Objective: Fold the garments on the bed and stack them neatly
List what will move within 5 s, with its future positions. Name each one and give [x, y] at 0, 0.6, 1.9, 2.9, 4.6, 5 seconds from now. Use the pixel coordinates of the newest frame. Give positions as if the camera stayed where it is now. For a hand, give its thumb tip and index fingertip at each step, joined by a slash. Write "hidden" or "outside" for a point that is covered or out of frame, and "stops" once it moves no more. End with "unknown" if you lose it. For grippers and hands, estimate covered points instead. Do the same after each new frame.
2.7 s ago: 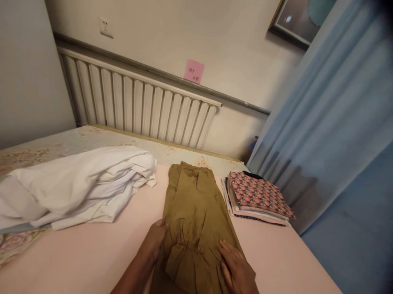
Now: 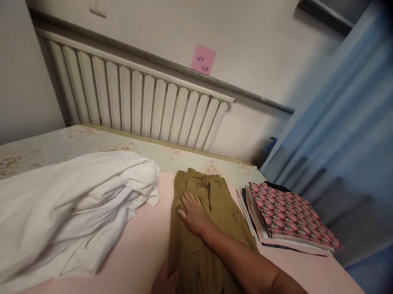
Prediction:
olive green trousers: [208, 235] [211, 246] outside outside outside outside
left hand: [178, 271]/[182, 256] [190, 273]/[191, 257] outside outside outside outside
right hand: [178, 212]/[181, 199] [220, 253]/[217, 228] [262, 293]/[254, 266] outside outside outside

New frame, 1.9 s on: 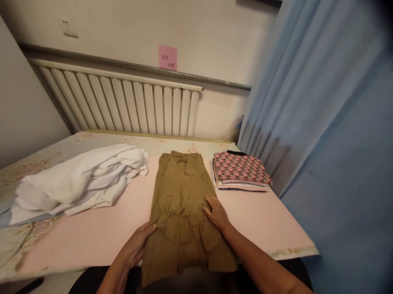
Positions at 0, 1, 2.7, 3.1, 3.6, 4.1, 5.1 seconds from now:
olive green trousers: [184, 204] [188, 214] stops
left hand: [158, 224]/[165, 221] [157, 273]/[162, 259] [150, 268]/[155, 262] [152, 270]/[156, 261] [150, 270]/[155, 261] [152, 270]/[157, 263] [156, 270]/[159, 262]
right hand: [205, 207]/[205, 198] [227, 252]/[222, 249] [233, 263]/[231, 265] outside [183, 280]/[187, 287] unknown

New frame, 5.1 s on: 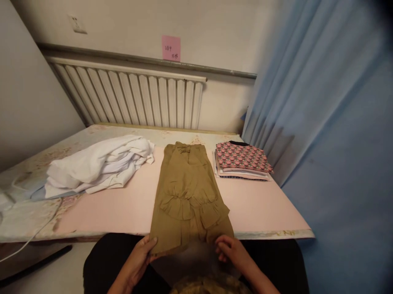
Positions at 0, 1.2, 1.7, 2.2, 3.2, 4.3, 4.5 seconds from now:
olive green trousers: [188, 194] [189, 194] [188, 195] [189, 197] [187, 180] stops
left hand: [160, 237]/[164, 233] [160, 236]/[164, 230] [160, 236]/[164, 231] [156, 242]/[162, 233] [164, 177]/[170, 180] [174, 190]/[171, 181] [174, 190]/[170, 181]
right hand: [218, 243]/[216, 244] [229, 219]/[228, 224] [227, 220]/[225, 222] [229, 228]/[225, 227] [216, 174]/[210, 177] [204, 192]/[206, 182] [206, 192]/[208, 183]

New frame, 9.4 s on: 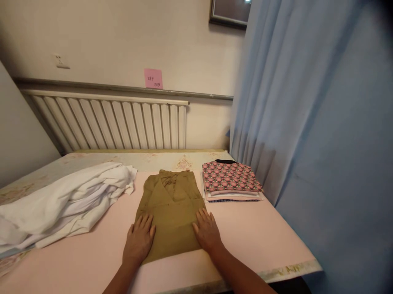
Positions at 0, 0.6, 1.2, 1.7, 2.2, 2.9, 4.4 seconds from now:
left hand: [153, 227]/[151, 215] [153, 227]/[152, 215] [153, 226]/[152, 216] [153, 227]/[152, 216] [170, 225]/[171, 212] [177, 217]/[176, 207] [187, 216]/[188, 204]

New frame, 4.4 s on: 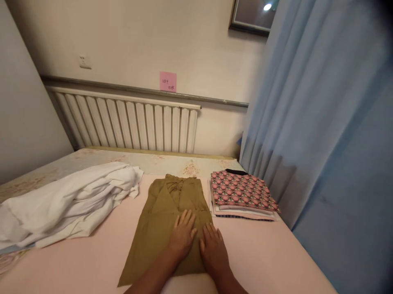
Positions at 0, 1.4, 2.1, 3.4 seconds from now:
left hand: [193, 229]/[194, 216] [140, 254]/[143, 239] stops

